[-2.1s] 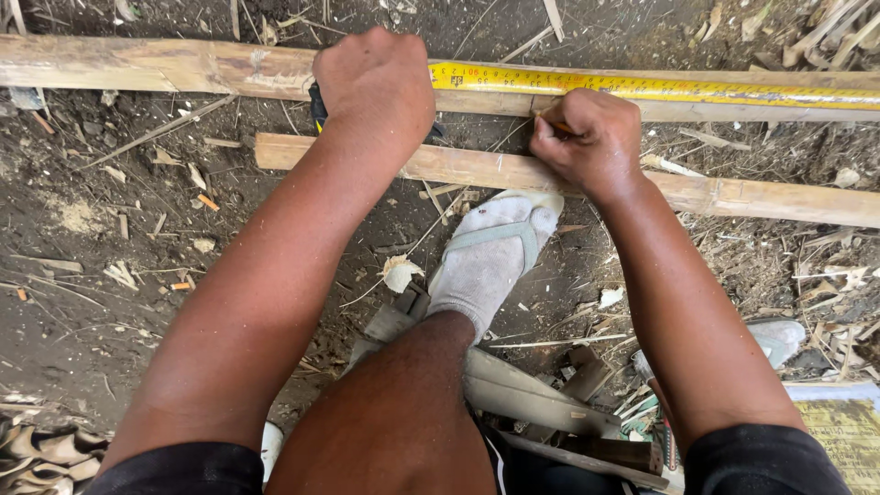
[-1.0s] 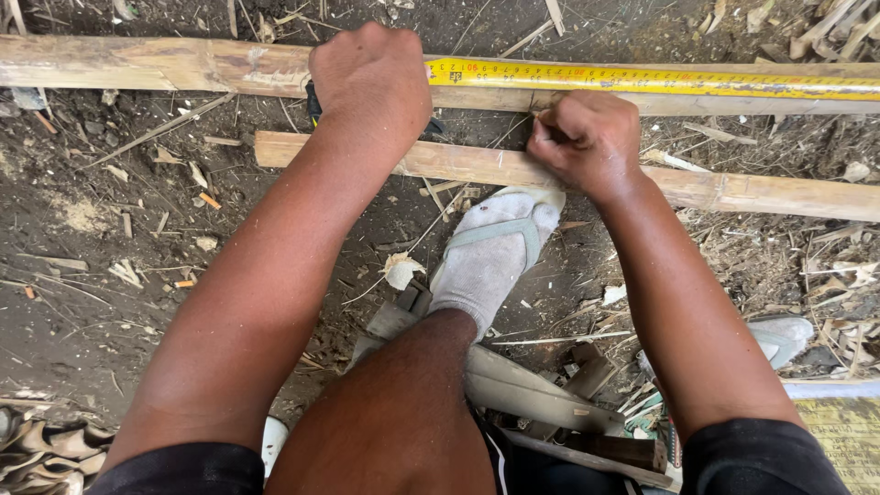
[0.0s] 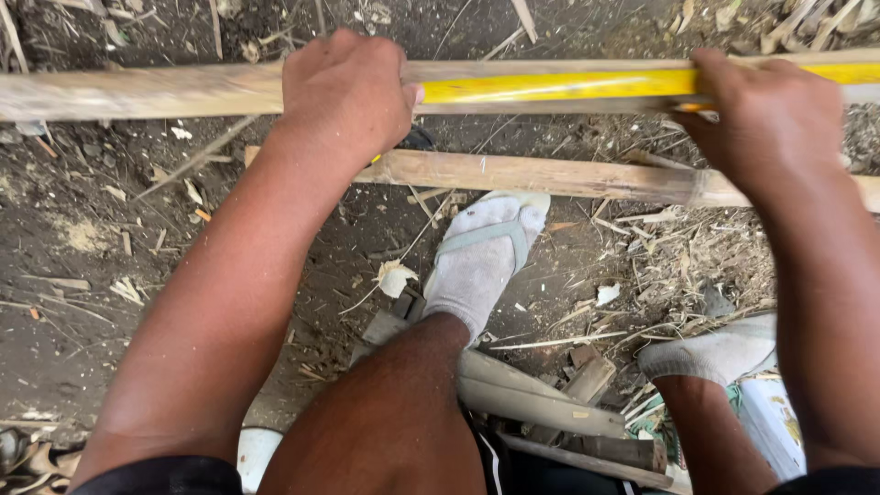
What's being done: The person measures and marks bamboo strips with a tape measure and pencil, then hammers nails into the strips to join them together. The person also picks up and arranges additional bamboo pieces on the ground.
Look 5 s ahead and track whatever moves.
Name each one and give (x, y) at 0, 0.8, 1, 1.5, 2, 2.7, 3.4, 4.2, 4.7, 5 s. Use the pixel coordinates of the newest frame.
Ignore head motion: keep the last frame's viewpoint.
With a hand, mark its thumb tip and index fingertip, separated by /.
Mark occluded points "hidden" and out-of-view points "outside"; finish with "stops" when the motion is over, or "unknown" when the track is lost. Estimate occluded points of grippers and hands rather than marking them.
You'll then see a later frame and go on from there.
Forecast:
yellow tape measure: (481, 89) (472, 89) (466, 88) (461, 87) (459, 88) (459, 87) (462, 86) (462, 87) (479, 104) (443, 110)
orange pencil: (692, 107) (622, 119) (566, 119) (555, 117) (557, 119) (553, 123) (550, 127) (651, 107) (720, 94) (801, 91)
wide bamboo strip: (461, 83) (464, 109) (459, 110) (455, 110) (455, 110) (456, 110) (458, 110) (458, 110) (500, 99) (527, 117)
left hand: (413, 95)/(390, 78) (380, 111)/(373, 98) (387, 113)/(375, 95) (388, 109)/(374, 89) (393, 106)/(373, 85) (387, 106)/(375, 84) (385, 106)/(371, 81) (390, 105)/(370, 90) (415, 113)/(389, 97) (361, 114)/(330, 104)
right hand: (685, 117)/(709, 73) (626, 122)/(644, 113) (543, 112)/(554, 108) (529, 103)/(548, 113) (533, 101)/(561, 127) (535, 116)/(551, 135) (532, 115)/(551, 130) (547, 144)/(575, 56) (698, 124)/(729, 86) (744, 99)/(782, 69)

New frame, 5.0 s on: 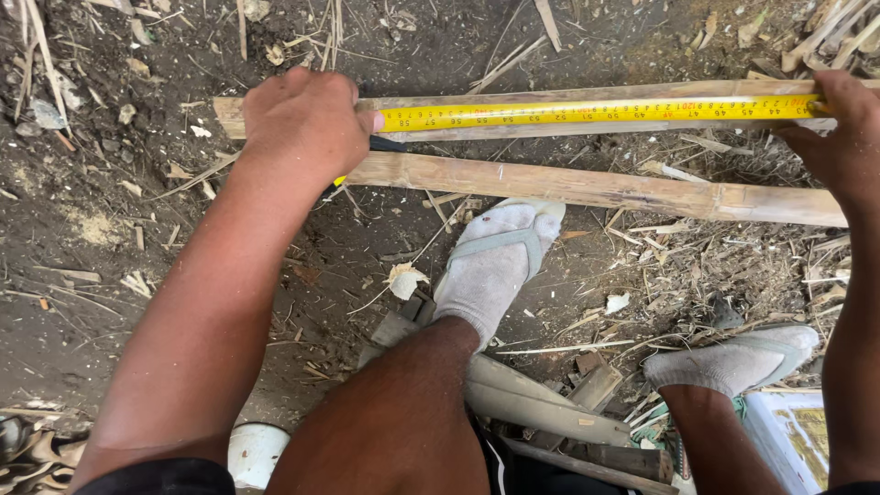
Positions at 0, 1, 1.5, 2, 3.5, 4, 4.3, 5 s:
yellow tape measure: (461, 115) (436, 109) (432, 109) (433, 109) (438, 109) (440, 167) (445, 221) (510, 289)
orange pencil: (820, 107) (523, 138) (519, 136) (517, 141) hidden (796, 153) (871, 201) (825, 260)
wide bamboo strip: (543, 124) (480, 127) (476, 127) (478, 128) (480, 126) outside stops
left hand: (382, 118)/(351, 107) (360, 125)/(351, 114) (361, 128)/(353, 113) (366, 123)/(354, 108) (369, 112)/(349, 104) (385, 169)/(373, 170) (410, 219)/(393, 215) (529, 266)/(494, 248)
right hand: (761, 113)/(801, 85) (494, 125)/(506, 135) (494, 124)/(505, 128) (491, 132)/(508, 143) (485, 142)/(498, 156) (788, 137)/(786, 140) outside (828, 235)/(801, 230)

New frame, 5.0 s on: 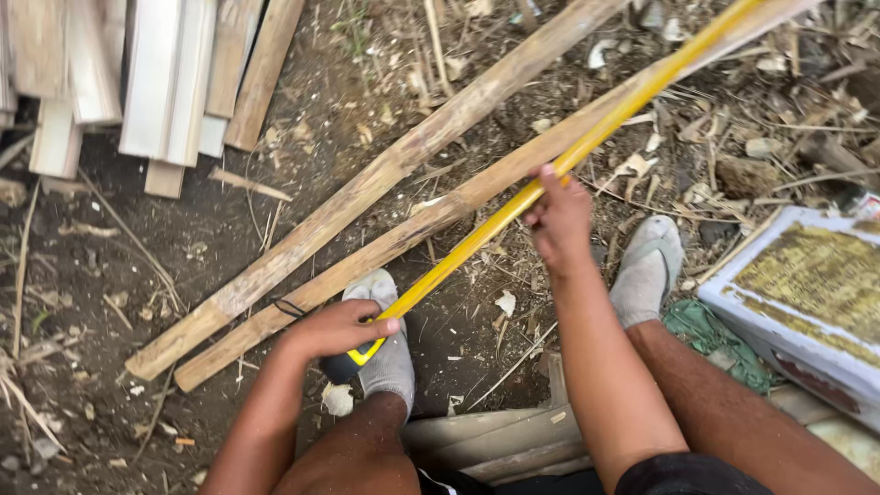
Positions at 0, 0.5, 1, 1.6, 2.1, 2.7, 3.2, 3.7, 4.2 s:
yellow tape measure: (360, 352) (471, 275) outside (660, 401) (656, 414) stops
orange pencil: (565, 180) (775, 377) outside outside (782, 430) hidden hidden hidden hidden
left hand: (393, 325)/(378, 330) (551, 301)/(528, 210) outside outside/(777, 461) outside/(796, 469) (811, 485)/(802, 451) (812, 488)/(812, 462) outside/(824, 476) outside/(810, 475)
right hand: (548, 167)/(535, 175) (612, 273)/(598, 283) outside (681, 416)/(698, 421) (775, 435)/(791, 426) outside unknown

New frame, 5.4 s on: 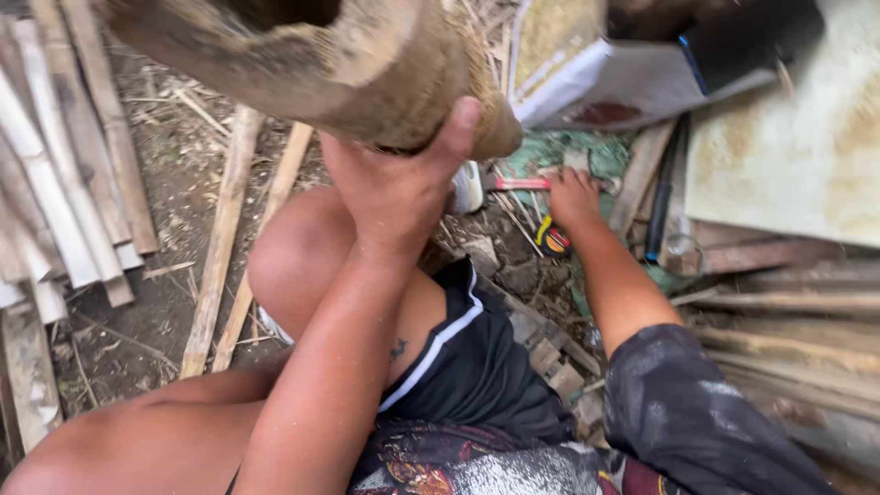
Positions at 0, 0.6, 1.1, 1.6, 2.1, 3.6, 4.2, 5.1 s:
wide bamboo strip: (224, 227) (224, 227) (224, 227) (224, 227) (143, 225) (148, 246) stops
narrow bamboo strip: (282, 186) (282, 186) (282, 186) (282, 186) (282, 186) (197, 184) (282, 155) (246, 157)
short thick bamboo log: (371, 69) (151, 158) (39, 204) (222, 222) (258, 191) (278, 180) (233, 201) (268, 225)
red-handled claw hammer: (523, 183) (554, 147) (340, 32) (342, 160) (342, 160) (342, 160) (342, 160) (372, 160)
right hand: (551, 186)/(552, 163) (579, 168)/(590, 157) (375, 71)/(389, 48) (330, 248)/(325, 187) (312, 228)/(313, 181) (313, 227)/(339, 195) (318, 256)/(324, 212) (397, 173)/(419, 162)

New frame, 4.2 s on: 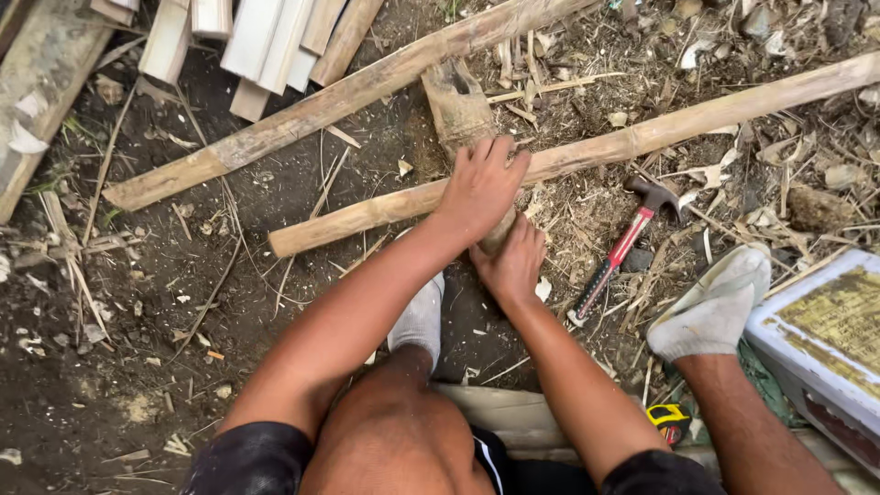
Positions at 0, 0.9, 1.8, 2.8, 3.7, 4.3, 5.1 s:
narrow bamboo strip: (571, 157) (584, 140) hidden hidden (560, 145) stops
short thick bamboo log: (470, 138) (486, 198) stops
red-handled claw hammer: (624, 245) (627, 243) outside outside (524, 259) (552, 258) (530, 235)
white nail container: hidden hidden outside (177, 481) (298, 313) (291, 320) (291, 320)
left hand: (514, 179)/(526, 149) (400, 239)/(378, 196) outside (279, 439)/(269, 432) (329, 285)/(329, 285) (325, 303)/(323, 298) (435, 165)/(432, 152)
right hand: (473, 251)/(518, 217) (606, 247)/(631, 256) outside outside (544, 279)/(561, 271) (559, 280)/(574, 274) (532, 259)/(546, 261)

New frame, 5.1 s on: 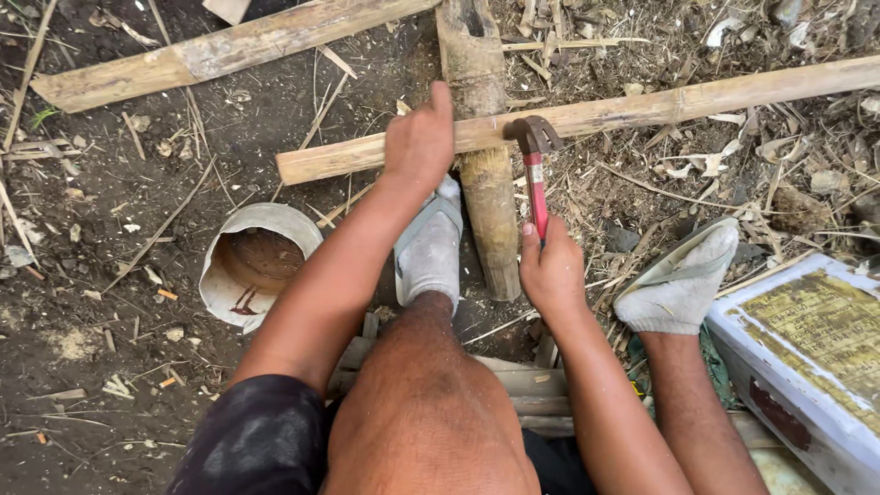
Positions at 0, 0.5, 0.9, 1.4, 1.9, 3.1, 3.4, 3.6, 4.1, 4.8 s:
narrow bamboo strip: (577, 118) (577, 118) (570, 113) (596, 109) (611, 107) (555, 106) stops
red-handled claw hammer: (536, 199) (534, 193) (535, 193) (547, 182) (557, 188) (549, 179) (527, 200) (514, 199) (517, 207) (531, 193)
small metal nail: hidden hidden hidden hidden hidden hidden hidden hidden (274, 247) (447, 143)
left hand: (437, 112)/(436, 96) (449, 91)/(456, 80) (486, 102)/(488, 93) (488, 106)/(490, 98) (487, 113)/(494, 105) (416, 139)/(414, 111) (262, 230)/(262, 223) (303, 244)/(292, 250) (290, 244)/(286, 246) (463, 140)/(468, 130)
right hand: (527, 227)/(540, 231) (525, 223)/(539, 226) (525, 219)/(532, 230) (537, 213)/(543, 222) (532, 220)/(541, 220) (535, 217)/(542, 225) (516, 231)/(525, 243) (502, 232)/(515, 245) (505, 236)/(515, 251) (521, 219)/(531, 228)

